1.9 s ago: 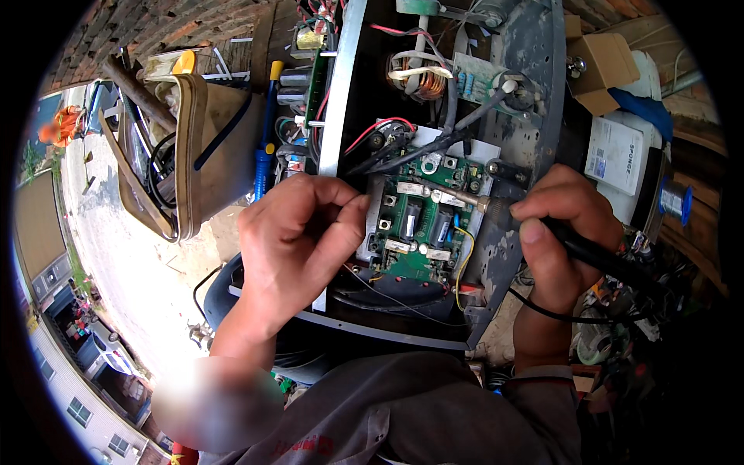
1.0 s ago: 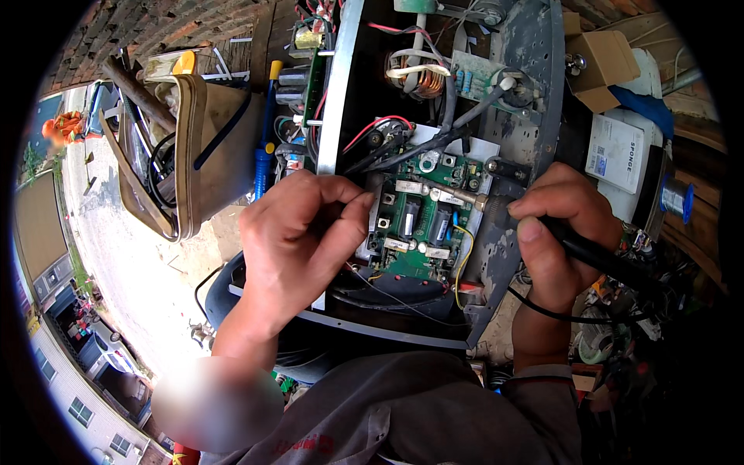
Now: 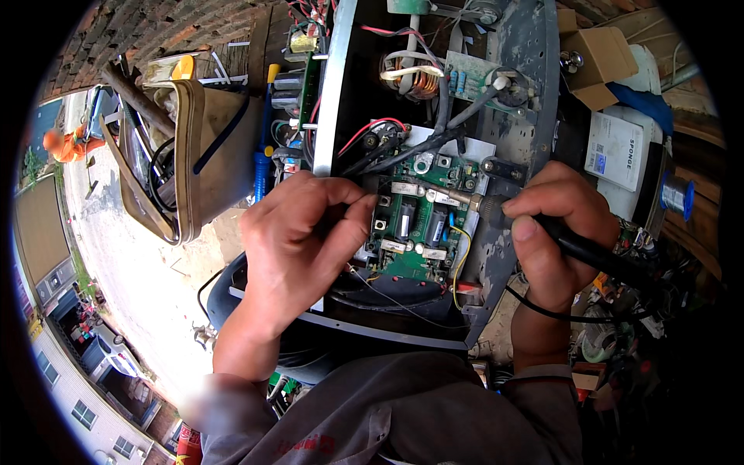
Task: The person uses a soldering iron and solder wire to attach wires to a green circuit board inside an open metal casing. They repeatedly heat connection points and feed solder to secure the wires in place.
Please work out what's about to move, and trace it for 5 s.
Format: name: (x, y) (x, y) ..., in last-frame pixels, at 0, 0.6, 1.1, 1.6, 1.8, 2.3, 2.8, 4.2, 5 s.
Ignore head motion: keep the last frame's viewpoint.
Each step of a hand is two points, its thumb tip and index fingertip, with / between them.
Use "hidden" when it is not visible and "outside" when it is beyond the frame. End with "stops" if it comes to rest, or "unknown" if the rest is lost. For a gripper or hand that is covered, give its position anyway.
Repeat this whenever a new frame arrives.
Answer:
black-handled soldering iron: (495, 210) (496, 210) (504, 213) (568, 245) (577, 256) (575, 275) (504, 229) (493, 214) (492, 214)
thin solder wire: (353, 272) (353, 272) (352, 271) (341, 255) (348, 254) (351, 249) (352, 255) (366, 254) (360, 264)
left hand: (364, 205)/(355, 202) (363, 202)/(349, 203) (363, 201)/(347, 204) (338, 220)/(335, 202) (346, 223)/(344, 202) (353, 208)/(346, 203) (337, 201)/(332, 198) (349, 194)/(340, 189) (343, 190)/(337, 186)
right hand: (518, 219)/(519, 202) (518, 218)/(520, 202) (527, 225)/(526, 202) (595, 272)/(586, 242) (600, 282)/(593, 249) (567, 304)/(593, 265) (516, 234)/(528, 218) (503, 220)/(514, 206) (503, 218)/(514, 207)

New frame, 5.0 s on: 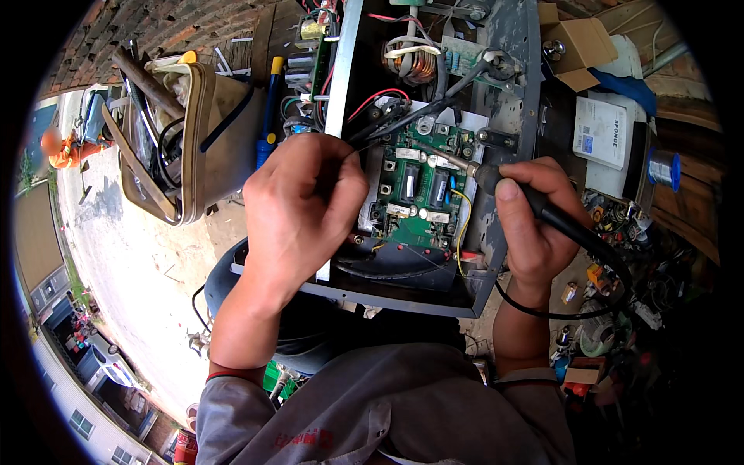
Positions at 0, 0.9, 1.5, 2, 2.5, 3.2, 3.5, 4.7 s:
black-handled soldering iron: (489, 178) (512, 218) (502, 211) stops
thin solder wire: (365, 232) (408, 227) (409, 229) (408, 230) (409, 229) (412, 231) (415, 229) (418, 228)
left hand: (348, 160)/(343, 157) (395, 154)/(390, 148) (395, 158)/(391, 150) (397, 157)/(393, 149) (399, 158)/(396, 148) (407, 158)/(402, 151) stops
right hand: (500, 181)/(509, 170) (514, 233)/(538, 218) (500, 223)/(527, 208) (499, 221)/(524, 205) stops

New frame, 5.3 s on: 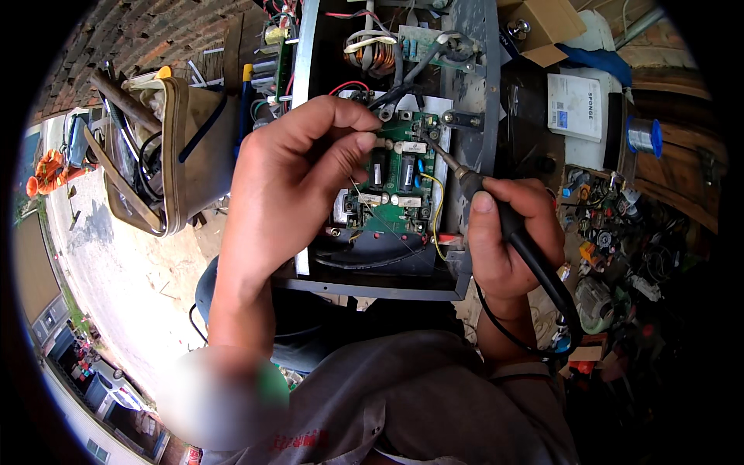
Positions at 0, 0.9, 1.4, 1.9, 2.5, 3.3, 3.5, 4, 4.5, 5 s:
thin solder wire: (362, 199) (360, 206) (379, 215) (385, 217) (392, 214) stops
left hand: (367, 140)/(368, 132) (353, 152)/(351, 146) (361, 142)/(356, 129) (361, 150)/(359, 132) (368, 141)/(367, 131) (375, 131)/(369, 123) (378, 133)/(370, 127) (375, 142)/(370, 131) stops

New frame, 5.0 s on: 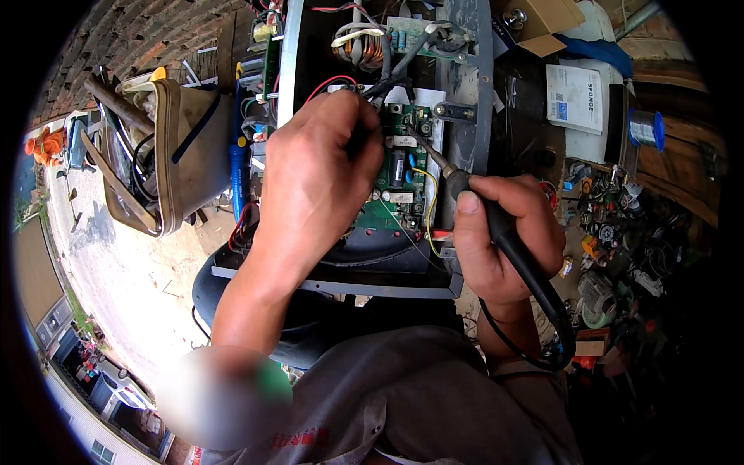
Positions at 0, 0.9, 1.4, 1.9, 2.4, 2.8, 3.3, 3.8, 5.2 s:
black-handled soldering iron: (459, 184) (458, 183) (565, 167) (552, 146) (631, 276) (604, 262) (589, 232) (504, 120) (550, 193)
thin solder wire: (389, 210) (394, 211) (360, 186) (448, 203) (323, 46) (422, 174) (383, 132) (422, 169) (368, 133)
left hand: (366, 137)/(360, 125) (372, 137)/(367, 127) (366, 129)/(360, 119) (447, 219)/(445, 199) (288, 76)/(329, 51) (277, 80)/(306, 72) (350, 123)/(343, 114) (409, 174)/(401, 169) (353, 141)/(340, 146)
right hand: (457, 195)/(480, 177) (457, 194)/(480, 177) (537, 212)/(563, 174) (495, 201)/(527, 177) (603, 305)/(631, 276) (572, 285)/(597, 259) (555, 262)/(589, 228) (445, 174)/(473, 126) (538, 230)/(575, 182)

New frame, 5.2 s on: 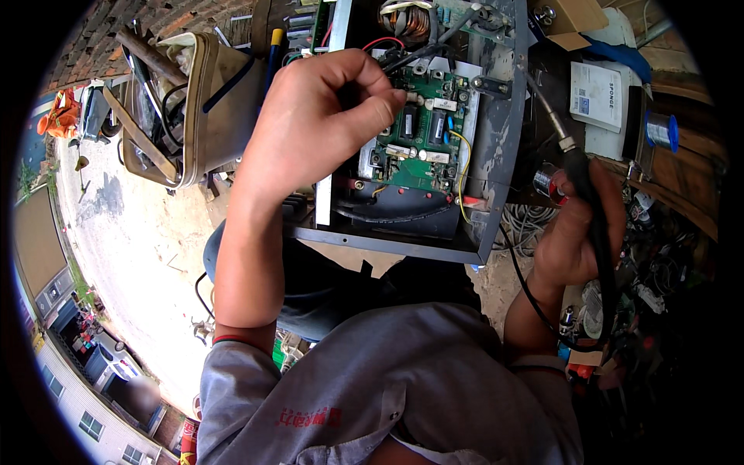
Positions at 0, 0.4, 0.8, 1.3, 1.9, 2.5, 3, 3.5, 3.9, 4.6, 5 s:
black-handled soldering iron: (577, 166) (557, 188) (516, 165) (502, 155) (500, 144) (506, 139) (506, 139) (506, 139) (506, 138) (536, 138) (530, 126)
left hand: (395, 100)/(381, 104) (385, 110)/(375, 113) (393, 101)/(380, 101) (392, 103)/(377, 100) (398, 104)/(380, 102) (400, 105)/(381, 102) (400, 103)/(383, 101) (403, 103)/(385, 103) (394, 101)/(386, 96) (378, 98)/(374, 93) (378, 110)/(374, 97)
right hand: (566, 199)/(599, 159) (559, 208)/(575, 184) (514, 177)/(536, 156) (499, 167)/(519, 149) (503, 156)/(517, 135) (515, 150)/(523, 129) (516, 150)/(523, 130) (516, 151)/(523, 131) (516, 150)/(524, 130) (551, 142)/(551, 127) (545, 129)/(542, 116)

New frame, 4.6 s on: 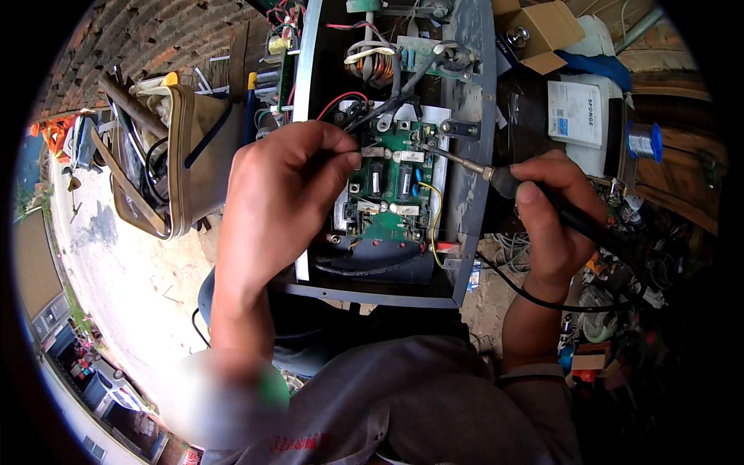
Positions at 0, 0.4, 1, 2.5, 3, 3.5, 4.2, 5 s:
black-handled soldering iron: (506, 181) (499, 169) (502, 174) (486, 172) (484, 172) stops
thin solder wire: (370, 148) (367, 149) (370, 151) (381, 149) (386, 148) (390, 149) stops
left hand: (346, 154)/(342, 148) (346, 166)/(342, 153) (347, 167)/(346, 155) (359, 163)/(357, 153) (359, 163)/(357, 150) (369, 164)/(365, 154) (376, 162)/(373, 157) (370, 162)/(367, 151)
right hand: (521, 184)/(521, 167) (515, 171)/(512, 157) (515, 180)/(515, 160) (503, 182)/(501, 158) (501, 185)/(499, 161) (498, 191)/(495, 164) stops

